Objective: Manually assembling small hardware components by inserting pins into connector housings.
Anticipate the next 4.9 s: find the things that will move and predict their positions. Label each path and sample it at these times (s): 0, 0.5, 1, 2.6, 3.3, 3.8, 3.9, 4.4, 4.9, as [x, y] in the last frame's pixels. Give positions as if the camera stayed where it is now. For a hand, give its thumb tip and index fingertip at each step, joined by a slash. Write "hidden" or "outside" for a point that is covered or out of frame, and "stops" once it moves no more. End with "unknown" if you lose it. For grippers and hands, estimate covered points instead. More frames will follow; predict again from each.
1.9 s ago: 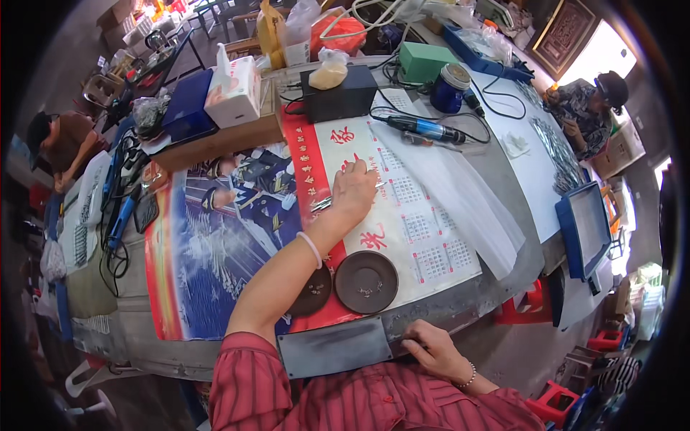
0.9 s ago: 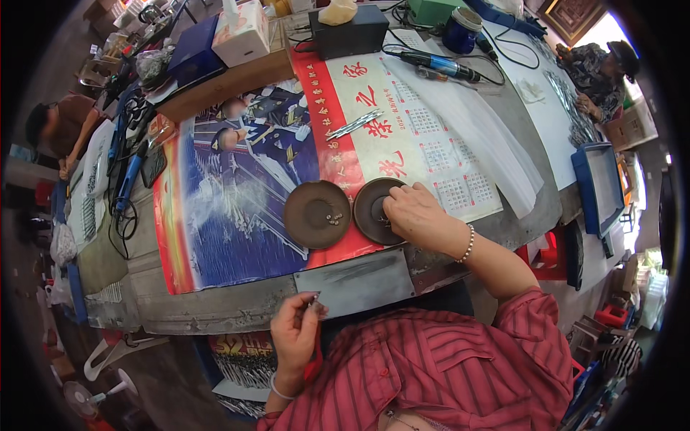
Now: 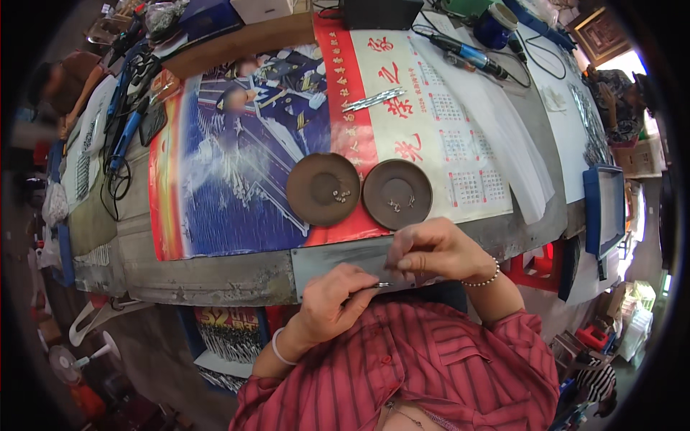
slim silver metal housing: [379, 284] [386, 311] [351, 330] [323, 279] [329, 267] [338, 287] [340, 290] [349, 292] [362, 294]
left hand: [372, 287]/[372, 278] [371, 313]/[369, 305] [354, 329]/[346, 322] [320, 285]/[320, 275] [327, 283]/[330, 262] [342, 304]/[337, 289] [343, 304]/[336, 291] [353, 308]/[345, 296] [359, 307]/[357, 295]
right hand: [400, 266]/[398, 264] [380, 302]/[371, 292] [360, 330]/[353, 319] [357, 191]/[357, 190] [337, 280]/[336, 273] [341, 294]/[347, 281] [339, 295]/[345, 281] [349, 299]/[355, 290] [348, 302]/[361, 299]

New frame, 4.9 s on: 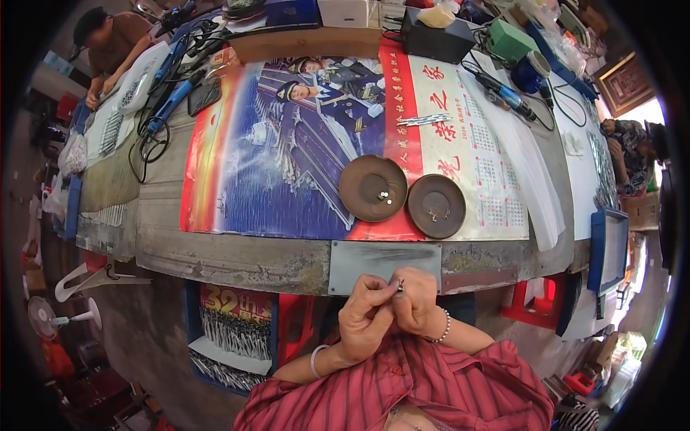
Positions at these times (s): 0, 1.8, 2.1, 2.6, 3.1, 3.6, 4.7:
slim silver metal housing: [399, 288] [422, 256] [390, 258] [407, 255] [406, 281] [401, 286] [409, 293]
left hand: [392, 301]/[396, 287] [405, 266]/[417, 255] [375, 269]/[391, 257] [392, 267]/[408, 254] [398, 297]/[403, 277] [390, 302]/[389, 281] [401, 307]/[403, 283]
right hand: [385, 293]/[396, 293] [472, 265]/[478, 265] [461, 266]/[469, 265] [440, 281]/[447, 276] [401, 287]/[414, 277] [398, 290]/[410, 282] [413, 290]/[416, 287]

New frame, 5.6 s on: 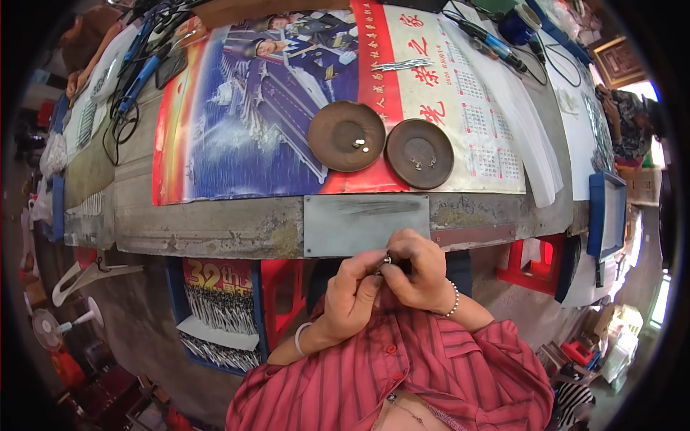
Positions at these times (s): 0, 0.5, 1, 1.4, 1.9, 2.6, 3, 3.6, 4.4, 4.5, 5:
slim silver metal housing: [386, 261] [362, 262] [341, 269] [207, 311] hidden hidden hidden hidden hidden hidden hidden
slim silver metal housing: hidden hidden hidden hidden hidden hidden [403, 82] [355, 163] [364, 232] [370, 225] [396, 237]
left hand: [376, 278]/[377, 251] [355, 276]/[354, 255] [331, 283]/[325, 259] [212, 313]/[208, 308] [260, 206]/[266, 191] [405, 75]/[396, 64] [399, 89]/[392, 77] [346, 169]/[359, 152] [360, 241]/[367, 225] [364, 237]/[371, 220] [388, 243]/[391, 228]
right hand: [383, 262]/[392, 256] [360, 268]/[370, 261] [377, 243]/[368, 249] [335, 283]/[336, 270] [431, 241]/[431, 238] [447, 243]/[454, 238] [443, 243]/[451, 238] [453, 171]/[461, 163] [440, 149]/[446, 143] [445, 148]/[453, 146] [428, 213]/[423, 211]

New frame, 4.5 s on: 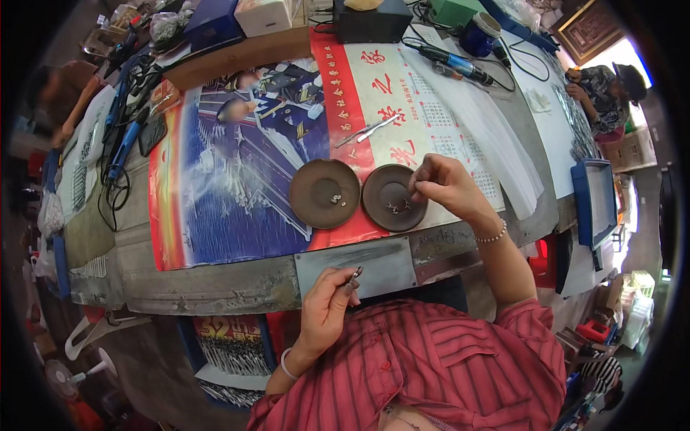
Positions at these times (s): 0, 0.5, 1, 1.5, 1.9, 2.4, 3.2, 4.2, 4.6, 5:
slim silver metal housing: [355, 276] [379, 285] [391, 315] [352, 299] [340, 293] [321, 268] [315, 272] [320, 273] [313, 270] [313, 269]
left hand: [351, 287]/[355, 271] [372, 292]/[374, 278] [380, 317]/[373, 310] [352, 306]/[349, 296] [336, 307]/[336, 296] [314, 280]/[314, 267] [310, 281]/[312, 269] [318, 283]/[318, 269] [312, 282]/[312, 267] [310, 281]/[311, 265]
right hand: [417, 189]/[424, 186] [403, 263]/[399, 262] [390, 310]/[388, 300] [363, 311]/[360, 300] [358, 295]/[358, 288] [350, 247]/[341, 224] [347, 219]/[340, 208] [320, 195]/[319, 191] [329, 188]/[333, 180] [326, 196]/[330, 188]

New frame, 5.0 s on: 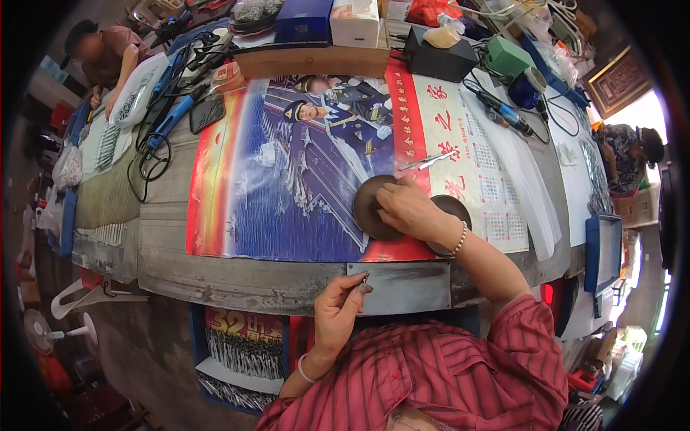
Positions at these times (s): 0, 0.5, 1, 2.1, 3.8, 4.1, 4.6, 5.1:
slim silver metal housing: [364, 278] [381, 272] [394, 283] [406, 297] [430, 274] [408, 279] [414, 299] [409, 301]
left hand: [359, 289]/[363, 274] [374, 287]/[378, 268] [389, 298]/[393, 279] [401, 310]/[404, 295] [414, 285]/[427, 274] [394, 292]/[408, 278] [409, 315]/[413, 295] [400, 318]/[398, 300]
right hand: [382, 213]/[388, 206] [388, 285]/[392, 275] [399, 294]/[405, 285] [424, 268]/[444, 249] [454, 300]/[460, 294] [436, 311]/[441, 303] [412, 304]/[423, 296] [410, 308]/[421, 301]

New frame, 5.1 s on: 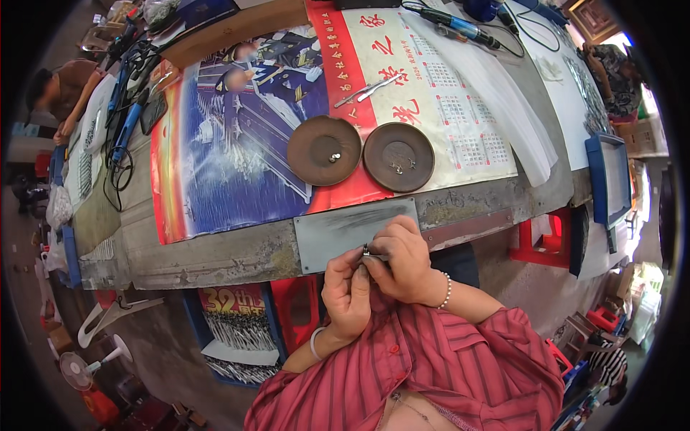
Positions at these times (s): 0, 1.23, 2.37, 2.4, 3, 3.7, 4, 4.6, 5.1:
slim silver metal housing: [365, 251] [360, 251] [359, 269] [360, 269] [340, 279] [318, 285] [256, 315] hidden hidden
left hand: [361, 271]/[355, 251] [357, 270]/[354, 245] [357, 285]/[351, 270] [357, 287]/[351, 269] [341, 298]/[335, 278] [319, 299]/[310, 284] [258, 321]/[251, 311] [219, 264]/[218, 251] [380, 94]/[370, 89]
right hand: [365, 259]/[375, 250] [362, 266]/[369, 255] [361, 271]/[363, 266] [362, 272]/[364, 266] [344, 282]/[345, 280] [322, 293]/[322, 287] [338, 284]/[338, 280] [373, 283]/[372, 276] [465, 217]/[458, 223]

